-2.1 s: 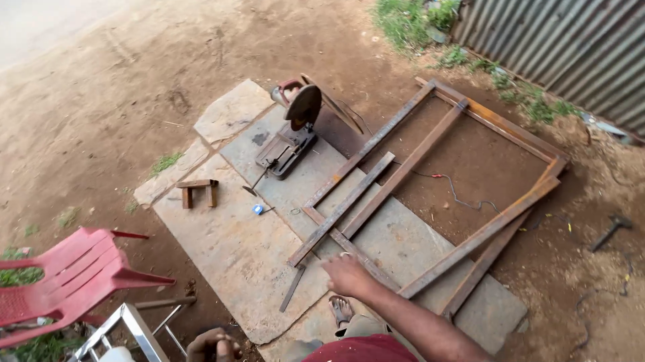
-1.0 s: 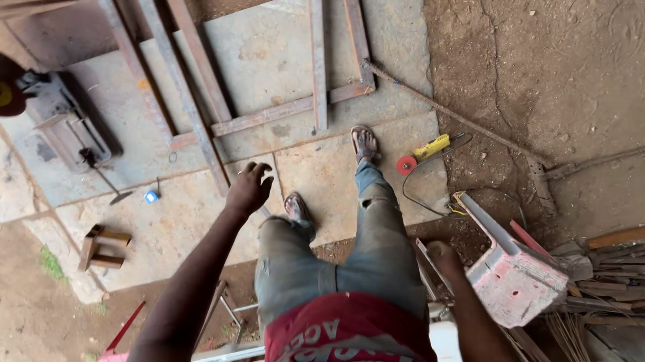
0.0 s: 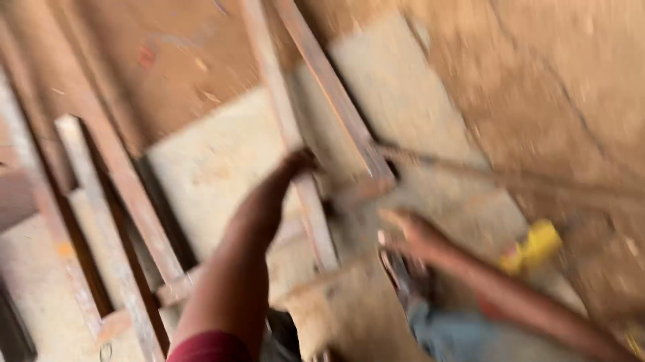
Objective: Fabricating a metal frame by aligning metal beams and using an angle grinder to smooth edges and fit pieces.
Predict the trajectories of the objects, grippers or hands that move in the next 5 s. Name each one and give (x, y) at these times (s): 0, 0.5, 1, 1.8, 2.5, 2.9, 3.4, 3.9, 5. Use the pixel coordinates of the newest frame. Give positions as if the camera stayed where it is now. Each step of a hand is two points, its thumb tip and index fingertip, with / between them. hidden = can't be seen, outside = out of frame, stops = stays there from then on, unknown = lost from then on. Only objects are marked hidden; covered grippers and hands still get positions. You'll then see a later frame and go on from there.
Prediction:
rusty rectangular steel tube: (282, 111) (282, 99) (203, 147) (172, 234) (206, 227) (220, 226) (220, 226) (220, 226) (250, 215)
yellow angle grinder with red disc: (520, 258) (520, 258) (520, 258) (520, 258) (511, 308) (570, 296) (556, 300) (510, 281) (461, 271)
left hand: (283, 162)/(298, 159) (337, 174)/(357, 161) (323, 215)/(339, 197) (305, 245)/(312, 222) (325, 238)/(324, 199) (452, 345)/(457, 297) outside/(493, 322) (444, 328)/(442, 293) (267, 234)/(253, 199)
right hand: (382, 237)/(382, 212) (364, 251)/(382, 212) (391, 274)/(393, 226) (404, 259)/(394, 219) (524, 321)/(497, 285) (513, 301)/(547, 280) (522, 334)/(535, 276) (491, 297)/(490, 271) (449, 298)/(484, 255)

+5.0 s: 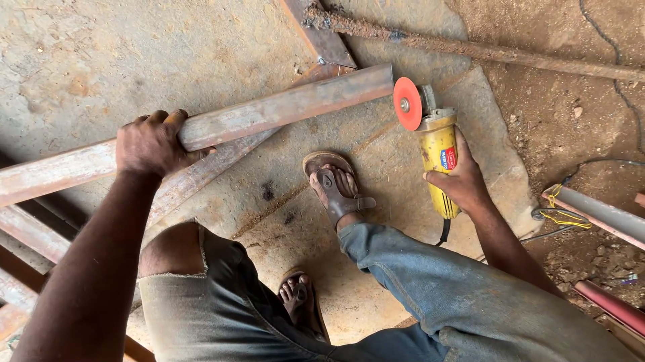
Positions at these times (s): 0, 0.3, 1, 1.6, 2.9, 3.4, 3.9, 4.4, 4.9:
yellow angle grinder with red disc: (437, 146) (439, 144) (440, 146) (441, 144) (439, 141) (437, 140) (437, 137) (437, 134) (435, 131)
right hand: (427, 176)/(455, 126) (429, 175)/(456, 124) (429, 177)/(455, 126) (430, 177)/(456, 126) (426, 172)/(451, 123) (426, 172)/(452, 123) (425, 168)/(450, 120) (425, 165)/(450, 118) (423, 163)/(446, 116)

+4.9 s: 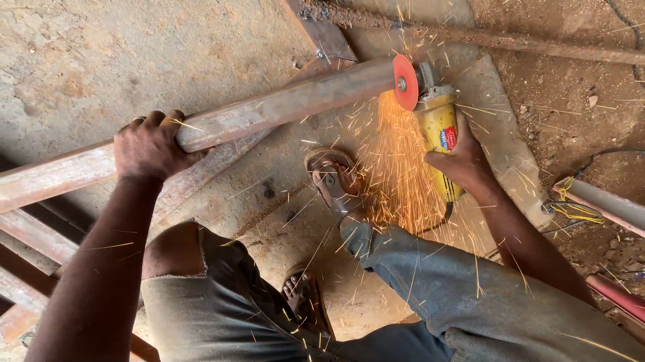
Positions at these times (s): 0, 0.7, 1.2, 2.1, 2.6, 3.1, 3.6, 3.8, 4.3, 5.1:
yellow angle grinder with red disc: (437, 125) (452, 115) (461, 117) (452, 117) (450, 116) (452, 108) (450, 111) (451, 107) (476, 111) (455, 110)
left hand: (213, 155)/(179, 121) (214, 159)/(182, 121) (214, 151)/(178, 131) (212, 148)/(179, 131) (211, 149)/(178, 132) (210, 150)/(180, 133) (210, 150)/(183, 130) (210, 151)/(184, 132) (192, 150)/(185, 134) (218, 159)/(194, 116)
right hand: (427, 157)/(451, 108) (436, 146)/(457, 98) (450, 147)/(475, 92) (442, 150)/(471, 92) (440, 147)/(467, 92) (439, 145)/(468, 90) (441, 143)/(464, 88) (442, 142)/(460, 92) (462, 144)/(486, 88) (446, 145)/(469, 89)

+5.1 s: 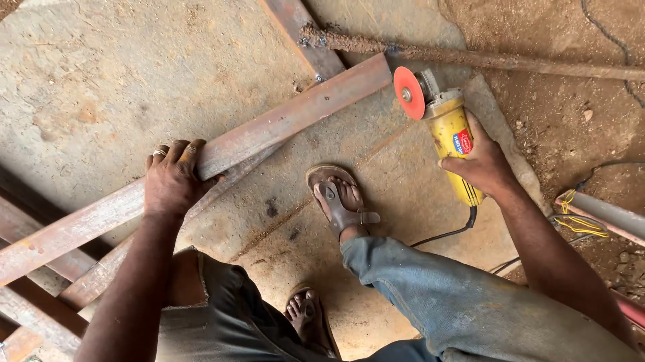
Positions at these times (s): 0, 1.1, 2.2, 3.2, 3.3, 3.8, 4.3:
rusty rectangular steel tube: (197, 166) (195, 170) (186, 168) (185, 176) (189, 180) stops
yellow angle grinder with red disc: (450, 131) (448, 124) (444, 114) (468, 112) (471, 119) (458, 127) (453, 122)
left hand: (222, 181)/(200, 142) (221, 182)/(202, 143) (220, 180)/(201, 142) (233, 180)/(206, 153) (233, 185)/(205, 161) stops
right hand: (443, 164)/(463, 110) (440, 157)/(461, 101) (436, 145)/(455, 93) (456, 145)/(471, 95) (461, 150)/(479, 98) (450, 160)/(469, 103) (445, 158)/(467, 98)

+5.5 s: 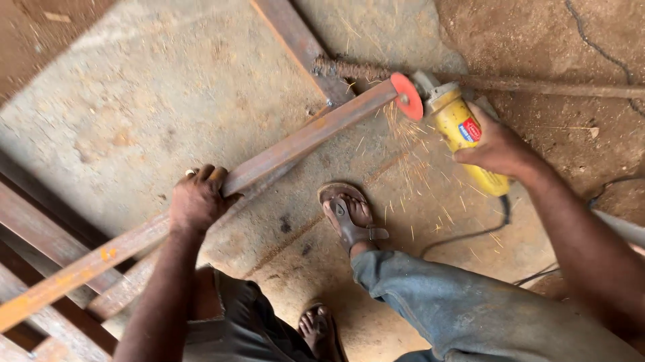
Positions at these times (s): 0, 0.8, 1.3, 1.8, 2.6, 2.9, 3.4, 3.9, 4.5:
rusty rectangular steel tube: (202, 196) (176, 216) (176, 216) (80, 274) (77, 347) outside outside outside outside
yellow angle grinder with red disc: (457, 123) (460, 153) (466, 185) (453, 202) hidden hidden hidden hidden hidden
left hand: (240, 198)/(223, 174) (415, 232)/(421, 209) (370, 206)/(361, 196) (131, 272)/(99, 233) (107, 297)/(99, 270) (75, 256)/(71, 227) outside (93, 109)/(107, 113) (99, 116)/(110, 118)
right hand: (456, 161)/(469, 107) (448, 179)/(450, 154) (458, 191)/(445, 173) (437, 200)/(446, 189) (309, 210)/(260, 165) (383, 196)/(343, 147) (19, 180)/outside (107, 217)/(119, 159) (134, 211)/(144, 147)

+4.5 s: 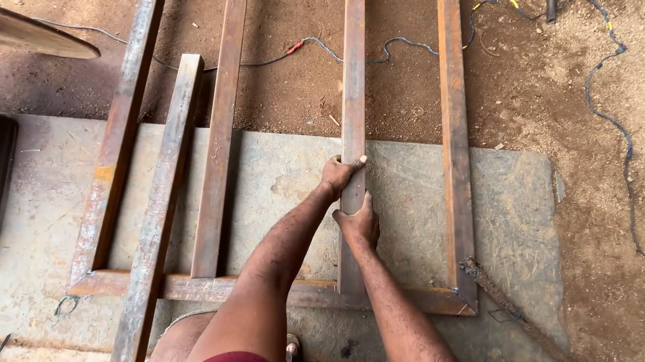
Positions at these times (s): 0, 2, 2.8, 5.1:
rusty rectangular steel tube: (354, 106) (356, 191) (352, 152) (346, 203)
right hand: (336, 214)/(370, 190) (344, 199)/(365, 182) (342, 234)/(368, 202) (332, 220)/(364, 198)

